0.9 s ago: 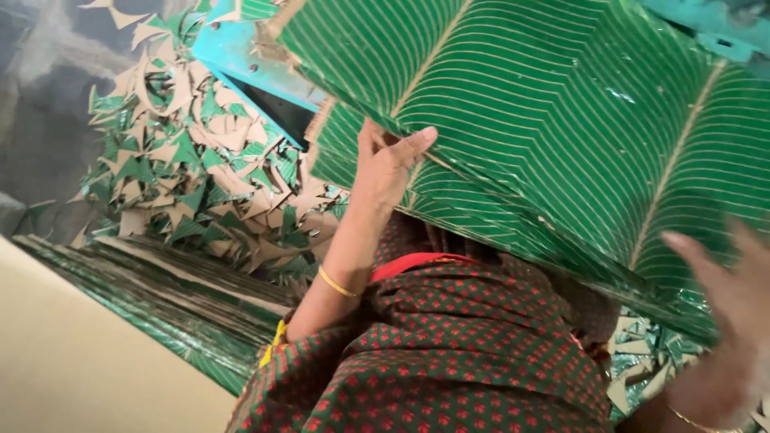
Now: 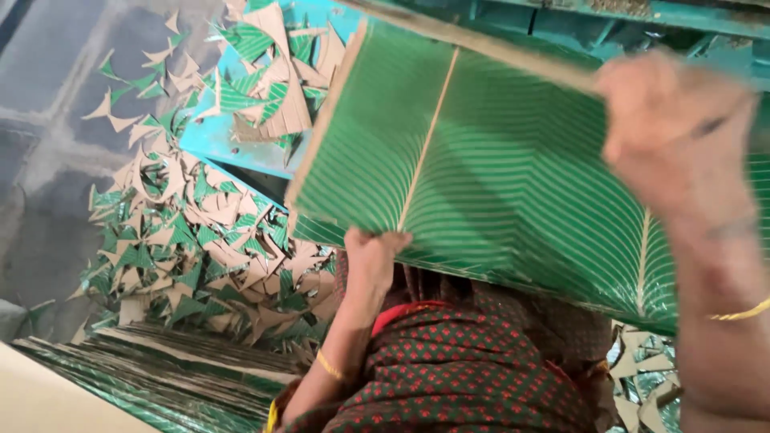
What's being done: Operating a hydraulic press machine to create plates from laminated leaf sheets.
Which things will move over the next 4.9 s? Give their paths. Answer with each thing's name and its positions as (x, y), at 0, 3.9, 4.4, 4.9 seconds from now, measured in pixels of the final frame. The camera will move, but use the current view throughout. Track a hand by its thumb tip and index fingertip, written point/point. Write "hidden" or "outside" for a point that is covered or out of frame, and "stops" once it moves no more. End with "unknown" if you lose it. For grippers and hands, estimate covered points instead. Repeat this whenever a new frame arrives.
green leaf-print laminated sheet: (529, 174) (659, 86) outside outside
left hand: (400, 231)/(395, 220) (328, 147)/(321, 122) outside outside
right hand: (601, 102)/(602, 109) outside unknown

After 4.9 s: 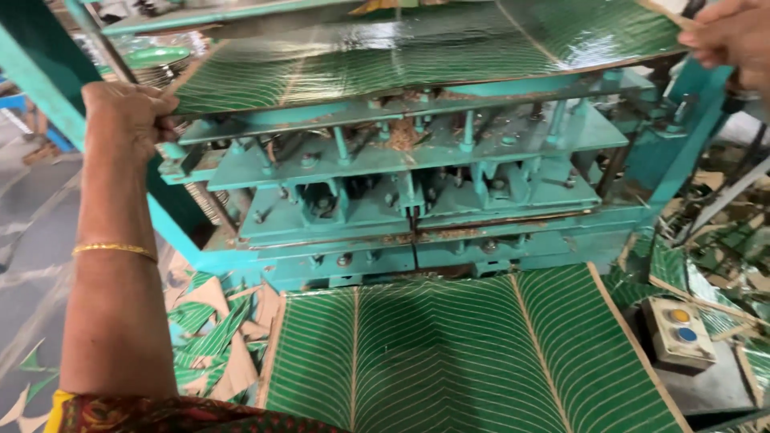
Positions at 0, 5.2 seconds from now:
left hand: (173, 93)/(162, 94) (251, 428)/(245, 427)

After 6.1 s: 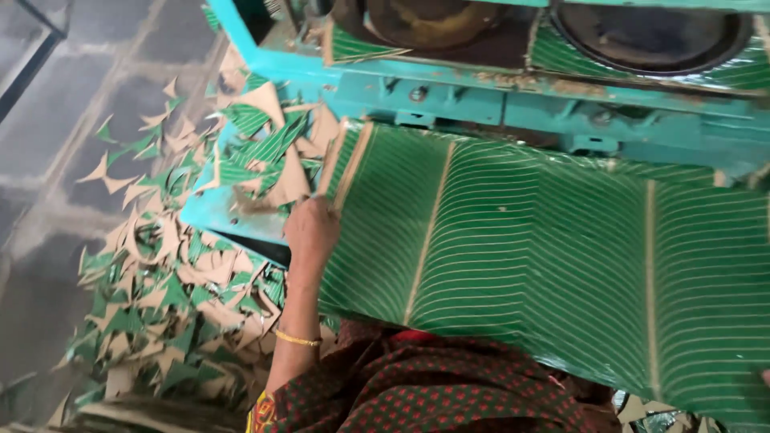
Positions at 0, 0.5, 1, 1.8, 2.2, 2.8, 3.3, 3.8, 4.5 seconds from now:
green leaf-print laminated sheet: (535, 259) (531, 256) (510, 261) (551, 205) (562, 169) (572, 63) (570, 35) (571, 28) (583, 40)
green sheet offcut with round cutouts: (547, 58) (547, 58) (461, 42) hidden hidden hidden hidden hidden hidden
left hand: (333, 205)/(331, 206) (588, 82)/(611, 34) (415, 57)/(426, 35) (308, 247)/(303, 201) (306, 228)/(293, 193) (309, 82)/(306, 76) (323, 51)/(317, 32) (333, 42)/(321, 29) (331, 68)/(299, 55)
right hand: (748, 359)/(747, 347) (759, 375)/(766, 357) (739, 391)/(765, 363) outside outside outside outside outside outside

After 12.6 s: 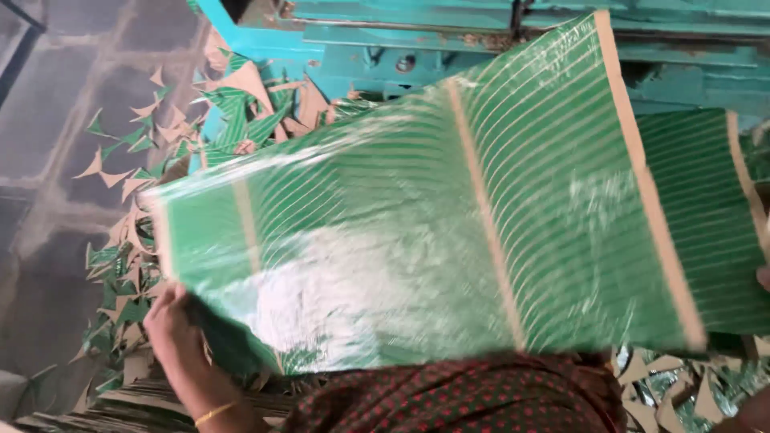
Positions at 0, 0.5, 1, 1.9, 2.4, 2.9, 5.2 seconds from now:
green leaf-print laminated sheet: (379, 235) (490, 223) (531, 187) outside outside outside outside
left hand: (185, 289)/(187, 287) (303, 208)/(284, 201) (286, 182)/(281, 164) (213, 71)/(209, 51) outside outside outside

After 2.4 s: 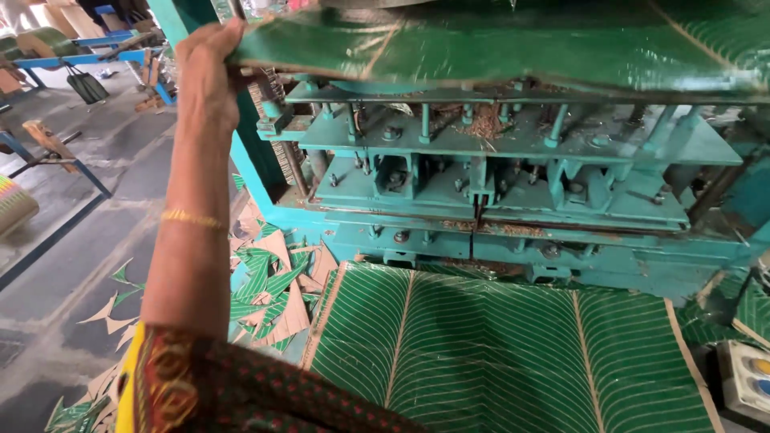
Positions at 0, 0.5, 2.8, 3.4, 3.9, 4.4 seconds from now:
green leaf-print laminated sheet: (517, 46) (516, 36) (500, 35) (501, 32) hidden hidden
left hand: (231, 23)/(247, 33) (255, 40)/(271, 42) (278, 55)/(261, 56) (264, 69)/(259, 66) (333, 191)/(313, 178) (401, 330)/(387, 297)

